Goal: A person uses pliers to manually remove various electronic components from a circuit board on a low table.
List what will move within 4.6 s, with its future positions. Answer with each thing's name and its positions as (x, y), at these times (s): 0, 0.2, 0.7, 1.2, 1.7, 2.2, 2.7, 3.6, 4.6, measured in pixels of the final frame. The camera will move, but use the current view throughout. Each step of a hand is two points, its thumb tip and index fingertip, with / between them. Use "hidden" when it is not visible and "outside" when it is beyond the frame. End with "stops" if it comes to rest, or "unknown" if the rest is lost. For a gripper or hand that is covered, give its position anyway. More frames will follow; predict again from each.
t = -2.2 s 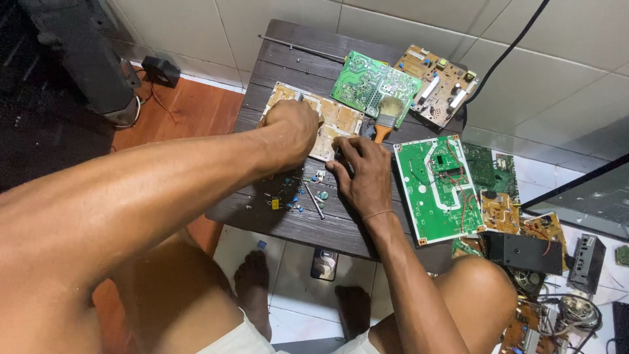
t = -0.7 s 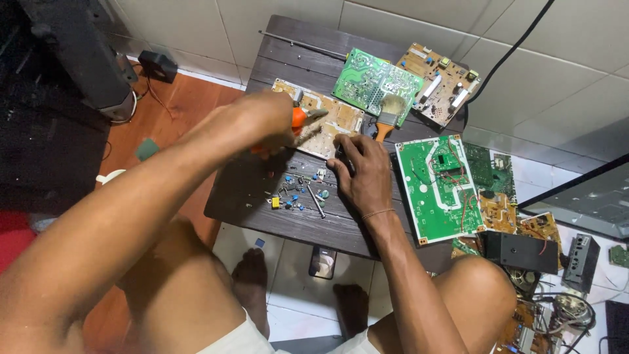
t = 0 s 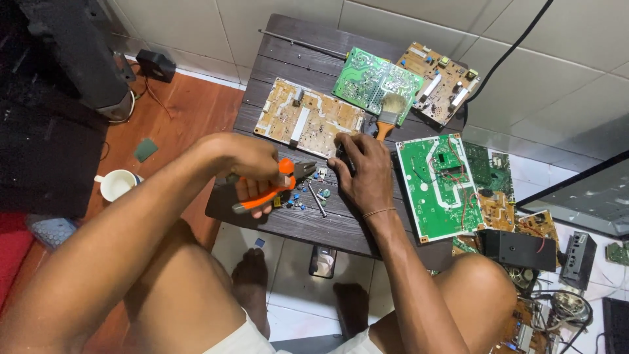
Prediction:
orange-handled pliers: (279, 181) (274, 179) (284, 88) (287, 67) (289, 79) (276, 93) (283, 108) (297, 133) (294, 128)
left hand: (285, 180)/(273, 188) (273, 177)/(267, 186) (284, 94)/(276, 95) (307, 87)/(290, 63) (292, 81)/(288, 72) (297, 99)/(294, 106) (316, 105)/(310, 103) (305, 144)/(297, 139) (300, 147)/(288, 146)

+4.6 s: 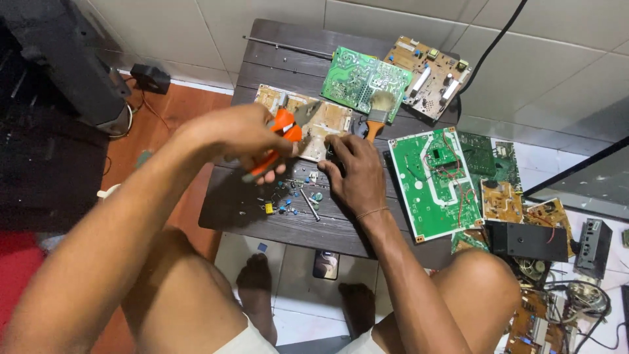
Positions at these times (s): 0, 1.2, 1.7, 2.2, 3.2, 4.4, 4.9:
orange-handled pliers: (281, 135) (268, 177) (263, 173) (265, 177) stops
left hand: (288, 154)/(277, 153) (253, 196)/(254, 180) (247, 189)/(258, 180) (253, 191)/(256, 183) (256, 191)/(258, 172) (259, 190)/(255, 167) (256, 194)/(258, 171)
right hand: (318, 163)/(327, 138) (320, 159)/(328, 138) (321, 159)/(327, 132) (323, 163)/(314, 156) (320, 160)/(319, 156) (321, 160)/(315, 154) (321, 147)/(317, 134)

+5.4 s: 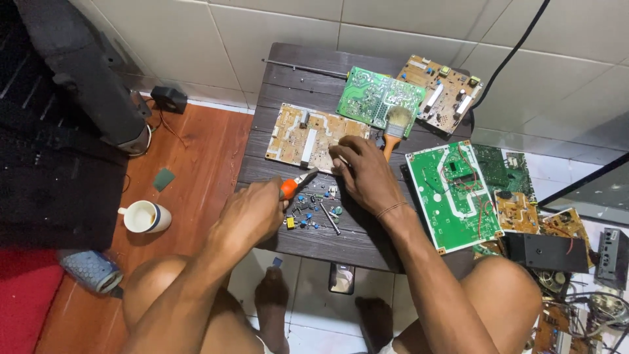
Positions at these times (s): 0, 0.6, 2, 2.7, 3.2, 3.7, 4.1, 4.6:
orange-handled pliers: (285, 191) (312, 166) (303, 130) (280, 109) (312, 124) (289, 134) (281, 133) (271, 141)
left hand: (278, 205)/(278, 192) (309, 179)/(315, 159) (305, 141)/(294, 130) (305, 121)/(300, 127) (313, 136)/(302, 138) (306, 142)/(310, 146) (304, 144)/(303, 144) (296, 145)/(295, 146)
right hand: (337, 161)/(330, 152) (343, 179)/(348, 154) (347, 179)/(349, 157) (341, 176)/(345, 152) (344, 179)/(348, 163) (342, 177)/(347, 154) stops

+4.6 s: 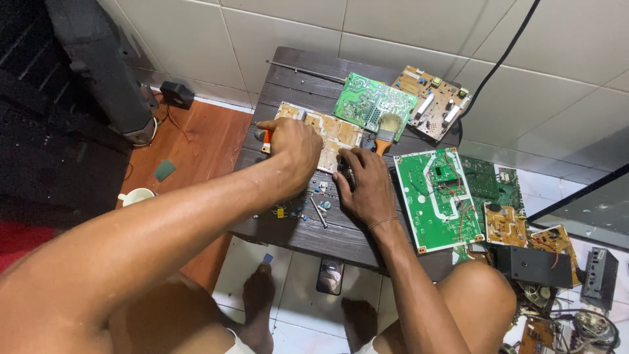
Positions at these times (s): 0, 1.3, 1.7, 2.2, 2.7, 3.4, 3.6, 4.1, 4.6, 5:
orange-handled pliers: (271, 138) (269, 137) (283, 140) (266, 148) (279, 131) (300, 105) (317, 120) (298, 145) (280, 167) (280, 169)
left hand: (295, 143)/(294, 144) (288, 143)/(285, 146) (302, 148)/(290, 146) (296, 150)/(295, 157) (303, 143)/(302, 149) (302, 124)/(299, 110) (307, 122)/(309, 115) (282, 158)/(280, 149) (284, 176)/(282, 178) (284, 175)/(272, 178)

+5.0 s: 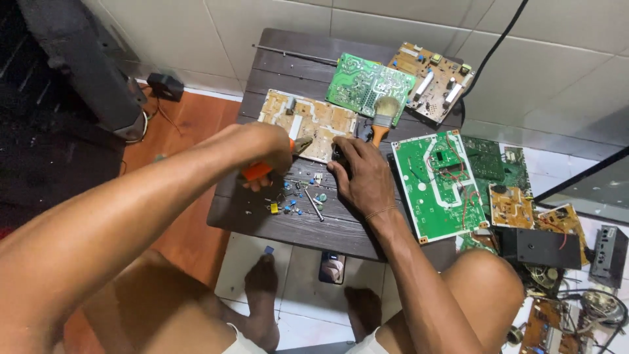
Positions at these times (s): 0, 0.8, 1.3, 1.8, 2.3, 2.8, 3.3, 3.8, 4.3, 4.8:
orange-handled pliers: (273, 161) (289, 148) (294, 147) (280, 165) (277, 174) (275, 179) (276, 164) (275, 164) (293, 150) (290, 154)
left hand: (278, 168)/(266, 172) (281, 164)/(283, 160) (297, 170)/(288, 160) (280, 176)/(283, 167) (275, 191)/(278, 169) (262, 192)/(275, 173) (264, 186)/(273, 160) (262, 187)/(260, 171) (299, 147)/(299, 144) (290, 152)/(283, 149)

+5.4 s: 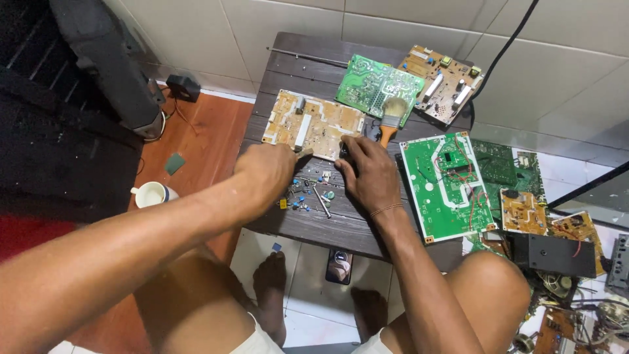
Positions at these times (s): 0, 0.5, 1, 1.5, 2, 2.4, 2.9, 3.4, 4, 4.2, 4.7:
orange-handled pliers: (293, 157) (294, 145) (294, 114) (307, 104) (282, 116) (269, 140) (293, 143) (287, 123) (297, 123) (293, 111) (294, 112)
left hand: (274, 163)/(275, 168) (287, 156)/(278, 154) (312, 139)/(295, 121) (307, 123)/(307, 104) (302, 126)/(289, 118) (284, 135)/(282, 145) (279, 143)/(278, 140) (291, 129)/(278, 118) (306, 131)/(294, 106) (314, 137)/(297, 112) (313, 140)/(297, 115)

